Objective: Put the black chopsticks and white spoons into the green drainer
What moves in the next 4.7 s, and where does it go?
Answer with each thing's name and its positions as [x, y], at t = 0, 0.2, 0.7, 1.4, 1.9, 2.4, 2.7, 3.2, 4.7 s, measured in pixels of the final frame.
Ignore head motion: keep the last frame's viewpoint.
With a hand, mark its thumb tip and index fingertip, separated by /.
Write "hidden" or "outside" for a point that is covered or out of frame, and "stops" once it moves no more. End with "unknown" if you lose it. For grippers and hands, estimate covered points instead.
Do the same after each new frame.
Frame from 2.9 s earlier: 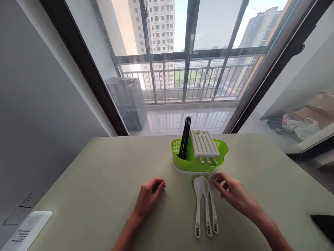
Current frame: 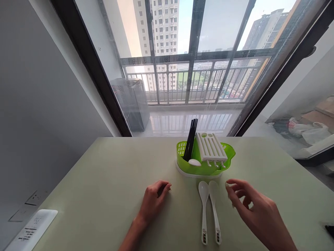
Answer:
white spoon: [214, 208] [214, 208] [214, 208] [236, 159] [181, 149] [183, 159] [183, 159] [185, 158] [185, 158]
white spoon: [204, 209] [204, 209] [204, 209] [204, 209] [204, 209] [204, 209] [204, 209] [204, 209] [180, 128]
left hand: [170, 185]/[172, 189] [170, 185]/[172, 188] [170, 185]/[172, 189] [170, 185]/[172, 189] [170, 186]/[172, 189] [170, 186]/[172, 190] [170, 186]/[173, 190] [172, 187]/[174, 191] [171, 127]/[170, 122]
right hand: [227, 191]/[228, 186] [220, 195]/[223, 192] [215, 186]/[213, 185] [255, 151]/[255, 140] [188, 149]/[185, 149] [187, 159]/[185, 161] [187, 164]/[183, 159] [232, 187]/[228, 180] [226, 179]/[221, 179]

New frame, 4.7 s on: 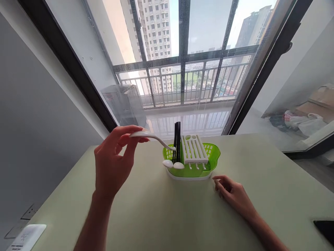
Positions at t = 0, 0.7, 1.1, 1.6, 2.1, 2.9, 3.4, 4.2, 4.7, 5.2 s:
green drainer with white rack: [191, 160] [191, 160] [191, 160] [191, 160] [194, 160] [221, 150] [224, 149] stops
white spoon: [152, 137] [165, 155] [165, 156] [195, 140] stops
left hand: [143, 137]/[142, 132] [163, 155]/[166, 153] [162, 155]/[166, 153] [149, 171]/[149, 166] [147, 178]/[149, 176] [148, 179]/[151, 179] [149, 180]/[152, 179] stops
right hand: [216, 182]/[212, 181] [215, 181]/[212, 182] [215, 181]/[212, 181] [216, 181]/[220, 169] [214, 173]/[216, 168] [241, 164]/[243, 158] [231, 170]/[234, 167] [189, 180]/[191, 186] stops

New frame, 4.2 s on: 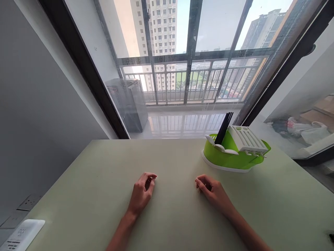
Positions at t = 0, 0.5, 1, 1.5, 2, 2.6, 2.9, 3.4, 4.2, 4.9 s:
green drainer with white rack: [235, 151] [235, 151] [235, 151] [235, 151] [235, 151] [235, 151] [235, 151] [235, 151] [227, 151] [192, 160]
right hand: [196, 181]/[197, 187] [197, 181]/[197, 187] [197, 181]/[197, 187] [197, 181]/[197, 187] [197, 181]/[197, 187] [205, 174]/[203, 179] [221, 171]/[226, 167] [238, 172]/[254, 160] [232, 172]/[240, 162] [206, 182]/[204, 173]

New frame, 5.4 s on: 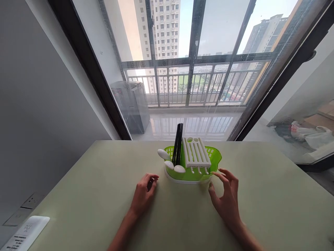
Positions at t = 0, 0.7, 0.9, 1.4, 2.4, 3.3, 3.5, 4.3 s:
bundle of black chopsticks: [177, 144] [177, 144] [179, 144] [174, 138] [103, 208] [95, 224] [92, 228] [92, 232]
left hand: [157, 180]/[159, 179] [183, 135]/[176, 129] [186, 133]/[182, 131] [175, 122]/[173, 123] [124, 171]/[122, 176] [120, 189]/[114, 190] [118, 192]/[112, 192] [118, 195]/[106, 192]
right hand: [211, 184]/[212, 175] [196, 194]/[195, 197] [195, 194]/[194, 197] [195, 194]/[194, 197] [197, 195]/[197, 197] stops

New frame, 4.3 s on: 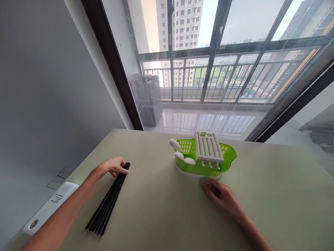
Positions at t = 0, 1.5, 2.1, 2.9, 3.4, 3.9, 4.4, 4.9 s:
white spoon: [190, 161] [190, 161] [190, 161] [190, 161] [190, 156] [180, 142] [149, 148] [140, 182]
white spoon: [180, 155] [180, 155] [180, 155] [179, 155] [181, 153] [175, 145] [144, 153] [135, 184]
white spoon: [175, 145] [176, 144] [176, 148] hidden hidden [172, 144] [147, 163] [130, 193]
left hand: [130, 176]/[121, 172] [173, 138]/[177, 134] [180, 152]/[181, 141] [192, 164]/[187, 154] [193, 161]/[192, 158] [178, 133]/[174, 136] [149, 135]/[142, 144] [147, 168]/[137, 175]

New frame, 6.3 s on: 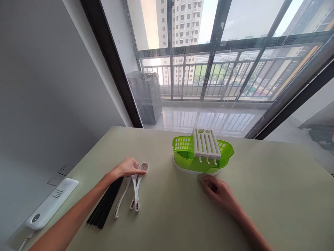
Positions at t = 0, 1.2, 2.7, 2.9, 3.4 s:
green drainer with white rack: [202, 153] [202, 153] [186, 147] [165, 141] [141, 140]
left hand: [148, 173]/[134, 174] [146, 172]/[139, 167] [192, 149]/[195, 137] [166, 140]/[169, 130] [140, 137]/[142, 127]

